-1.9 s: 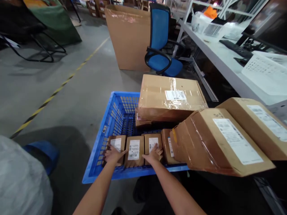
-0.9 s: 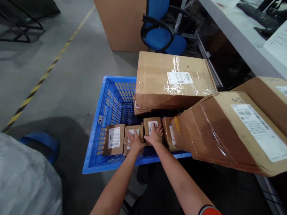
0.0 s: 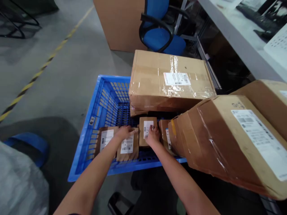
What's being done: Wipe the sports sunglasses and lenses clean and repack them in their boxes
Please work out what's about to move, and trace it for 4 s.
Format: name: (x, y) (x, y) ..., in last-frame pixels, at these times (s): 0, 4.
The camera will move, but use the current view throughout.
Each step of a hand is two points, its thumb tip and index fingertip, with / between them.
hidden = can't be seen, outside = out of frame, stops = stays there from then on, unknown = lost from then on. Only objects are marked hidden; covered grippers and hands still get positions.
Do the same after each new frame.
small cardboard box with white label: (128, 145) (126, 178)
small cardboard box with white label: (148, 131) (152, 168)
left hand: (135, 129)/(131, 127) (129, 128)/(110, 115)
right hand: (145, 134)/(151, 123) outside/(202, 212)

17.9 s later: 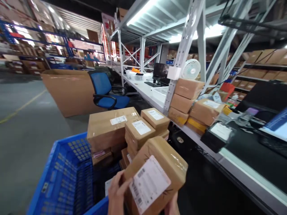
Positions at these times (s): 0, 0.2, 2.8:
small cardboard box with white label: (153, 178) (186, 173) hidden
left hand: (137, 214)/(125, 180) (172, 199)/(170, 175) unknown
right hand: (160, 190)/(160, 167) (194, 201)/(191, 168) unknown

